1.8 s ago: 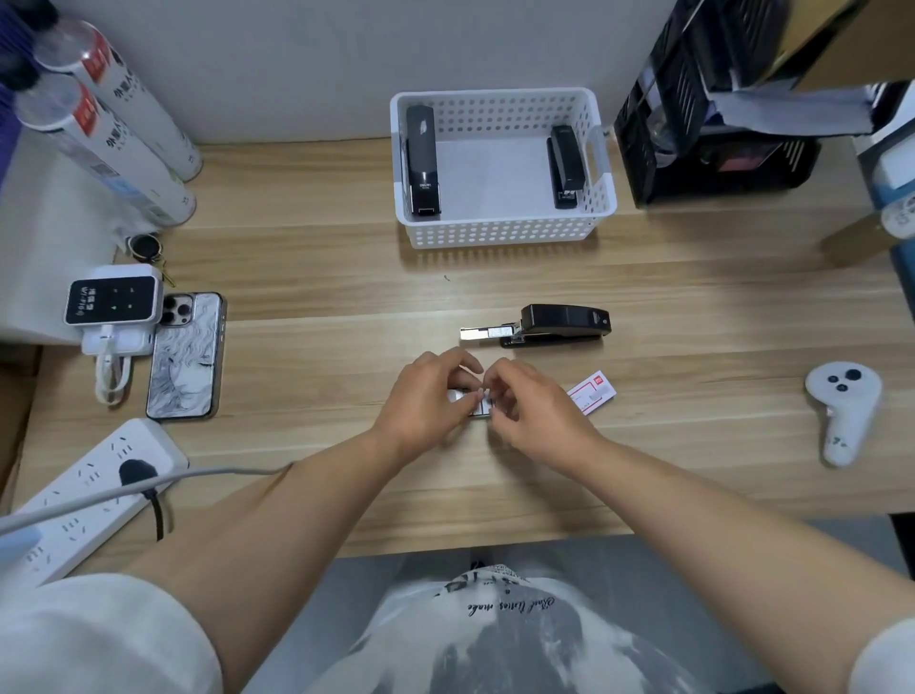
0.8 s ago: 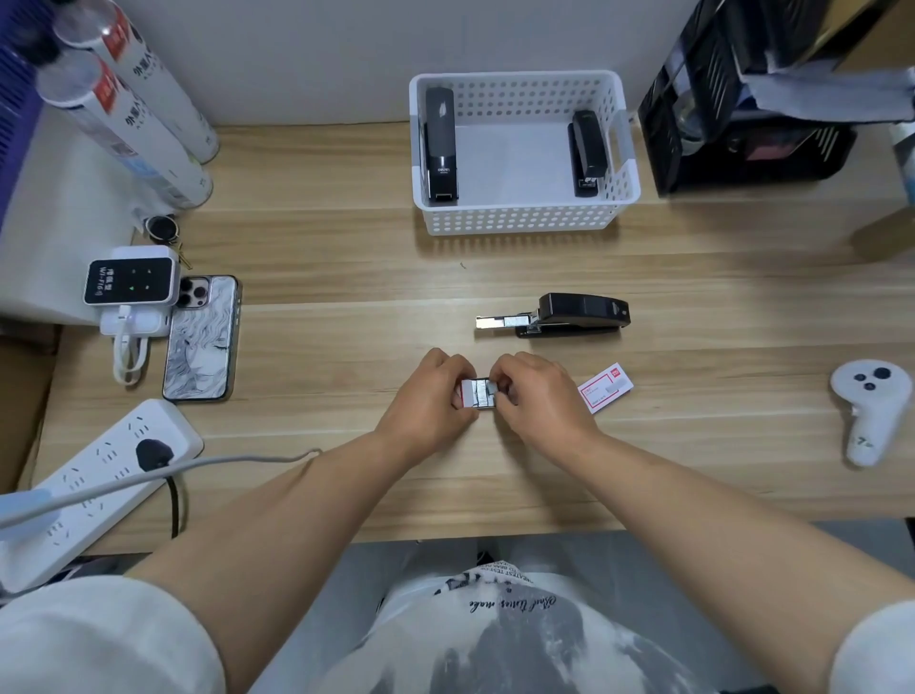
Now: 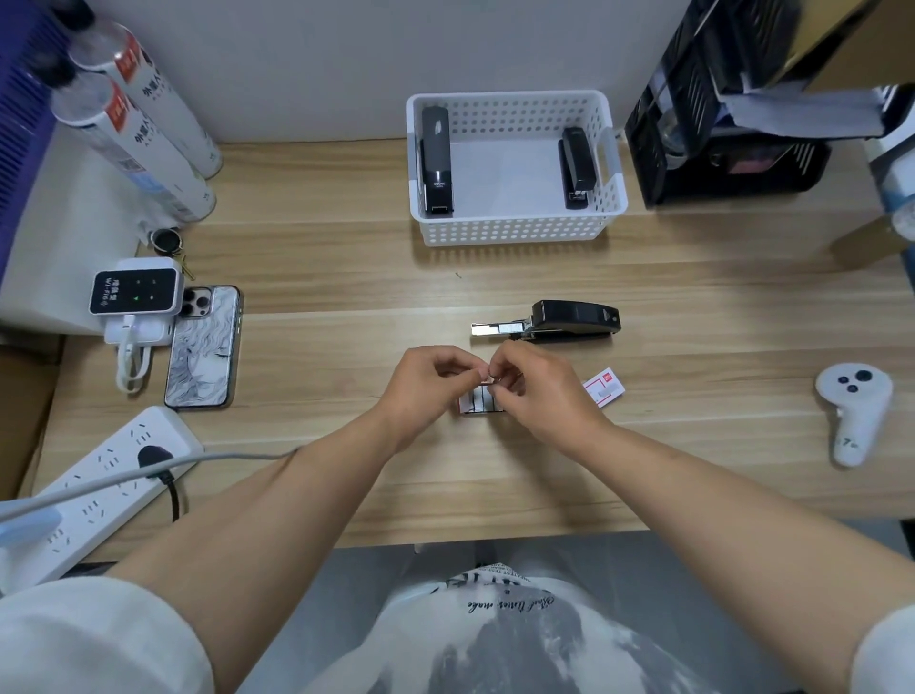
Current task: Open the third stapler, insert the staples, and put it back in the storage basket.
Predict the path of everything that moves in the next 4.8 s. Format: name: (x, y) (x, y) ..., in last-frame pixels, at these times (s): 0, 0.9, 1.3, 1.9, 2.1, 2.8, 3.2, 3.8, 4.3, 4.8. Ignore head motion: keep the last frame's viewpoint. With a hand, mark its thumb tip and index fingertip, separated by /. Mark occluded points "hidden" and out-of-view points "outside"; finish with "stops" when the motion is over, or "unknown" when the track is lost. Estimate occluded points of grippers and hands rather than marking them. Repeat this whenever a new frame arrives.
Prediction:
black stapler: (566, 319) (566, 319) (566, 319) (565, 321) (566, 319) (565, 316) (565, 316) (566, 316) (569, 233) (515, 145)
inner tray of staples: (480, 401) (469, 399) (485, 398) (501, 399) stops
left hand: (482, 377)/(483, 376) (450, 411)/(461, 385) (462, 418)/(469, 384) (468, 352)/(479, 337) (471, 356)/(481, 355) (512, 362)/(519, 322) (511, 365)/(524, 323) (515, 350)/(519, 310) (588, 208)/(574, 237) (533, 119)/(527, 146)
right hand: (501, 388)/(498, 379) (490, 401)/(485, 396) (510, 403)/(507, 372) (585, 342)/(595, 297) (589, 332)/(588, 310) (586, 326)/(586, 311) (585, 325)/(589, 310) (587, 324)/(587, 311) (599, 220)/(578, 198) (556, 183)/(554, 159)

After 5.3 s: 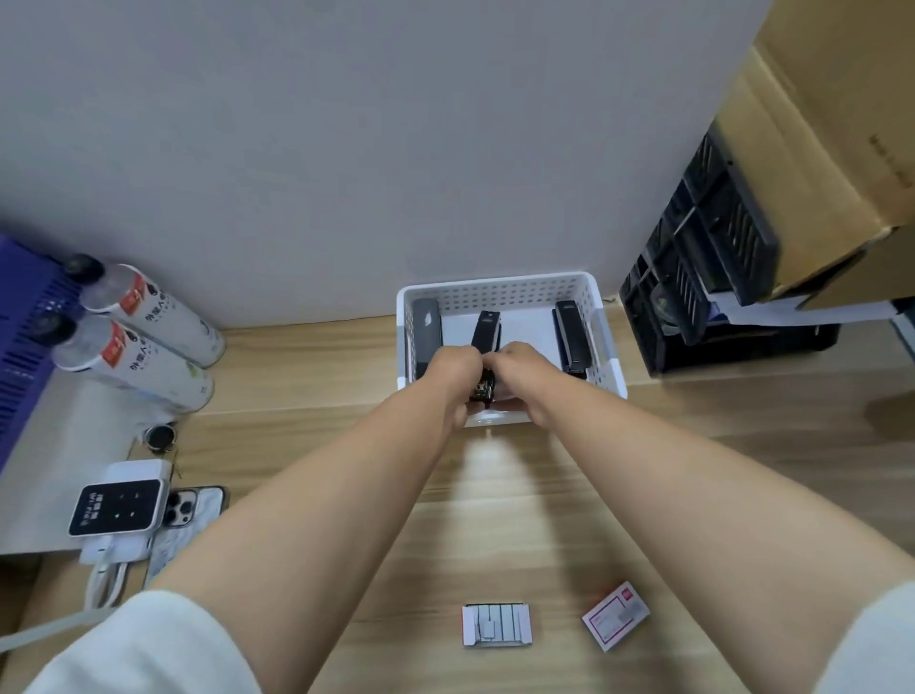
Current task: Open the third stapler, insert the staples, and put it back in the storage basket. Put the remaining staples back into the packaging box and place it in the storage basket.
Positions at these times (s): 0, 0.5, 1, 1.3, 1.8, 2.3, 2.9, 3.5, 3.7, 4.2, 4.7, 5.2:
black stapler: (486, 348) (454, 340) (462, 365) stops
inner tray of staples: (496, 625) (496, 625) (499, 625) (498, 614) (519, 640) stops
red and white staple box sleeve: (615, 615) (615, 615) (615, 615) (606, 623) (571, 644) (563, 646) stops
left hand: (469, 371)/(487, 365) (458, 381)/(456, 366) (529, 636)/(510, 559) (492, 680)/(491, 607) (519, 668)/(523, 633) (491, 639)/(496, 606) (502, 645)/(509, 633) (511, 646)/(522, 645) (508, 640)/(519, 641) (510, 645)/(521, 626) (512, 643)/(527, 640) (514, 661)/(524, 633)
right hand: (478, 363)/(480, 370) (490, 362)/(482, 352) (579, 589)/(562, 574) (638, 654)/(600, 611) (580, 664)/(562, 626) (571, 666)/(554, 628) (565, 671)/(544, 635) stops

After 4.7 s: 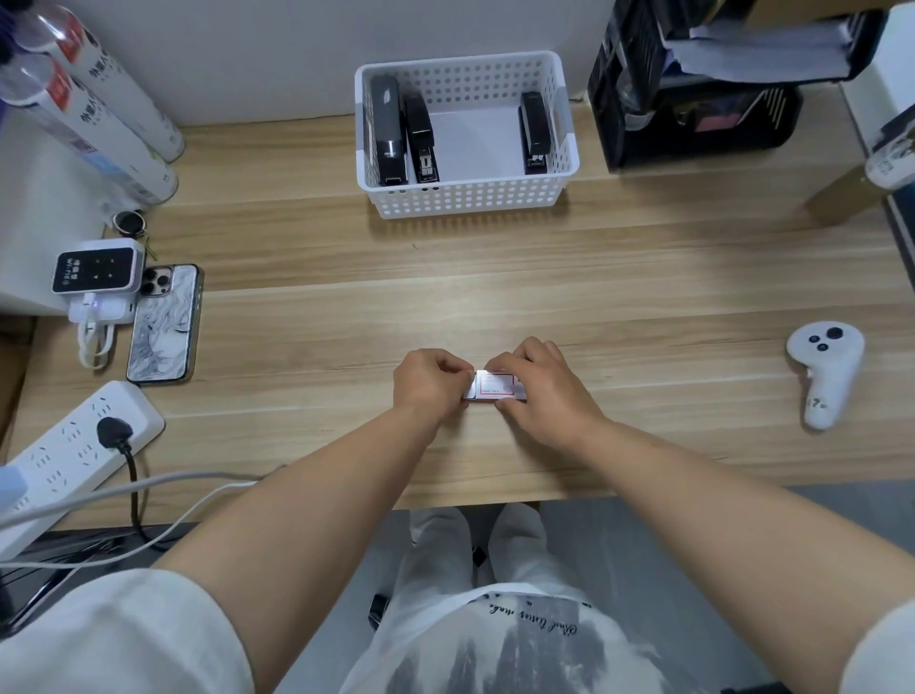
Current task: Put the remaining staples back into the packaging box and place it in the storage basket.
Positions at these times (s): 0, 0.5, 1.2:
left hand: (462, 379)/(474, 375) (463, 392)/(473, 374) (465, 373)/(475, 357)

